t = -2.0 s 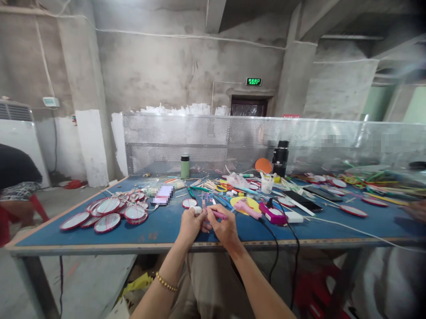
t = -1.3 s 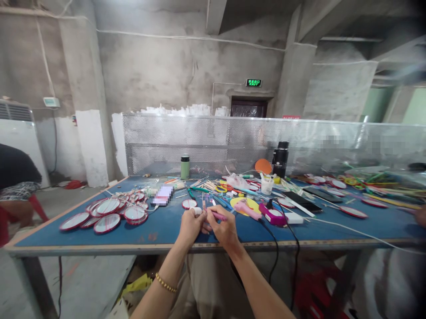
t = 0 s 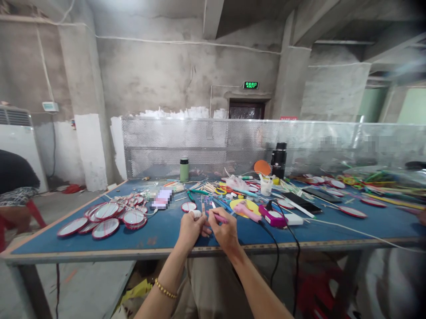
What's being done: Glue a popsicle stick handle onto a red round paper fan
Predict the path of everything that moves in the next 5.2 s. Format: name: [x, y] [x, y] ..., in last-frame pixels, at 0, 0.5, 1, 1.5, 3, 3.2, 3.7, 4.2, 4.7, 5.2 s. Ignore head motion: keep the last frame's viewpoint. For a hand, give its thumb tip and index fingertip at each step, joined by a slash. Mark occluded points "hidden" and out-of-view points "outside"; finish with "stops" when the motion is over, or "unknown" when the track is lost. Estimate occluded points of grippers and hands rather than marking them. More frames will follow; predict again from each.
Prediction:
pink pen-shaped tool: [220, 218] [220, 218] [220, 219] [219, 219] [227, 218] [239, 221] [228, 229] [235, 231] [230, 225] [229, 212]
right hand: [211, 212]/[208, 218] [211, 212]/[207, 218] [210, 212]/[208, 218] [210, 213]/[208, 219] [219, 210]/[214, 214] [229, 212]/[223, 210] [222, 222]/[216, 218] [226, 227]/[219, 216] [221, 230]/[219, 211] [228, 212]/[225, 202]

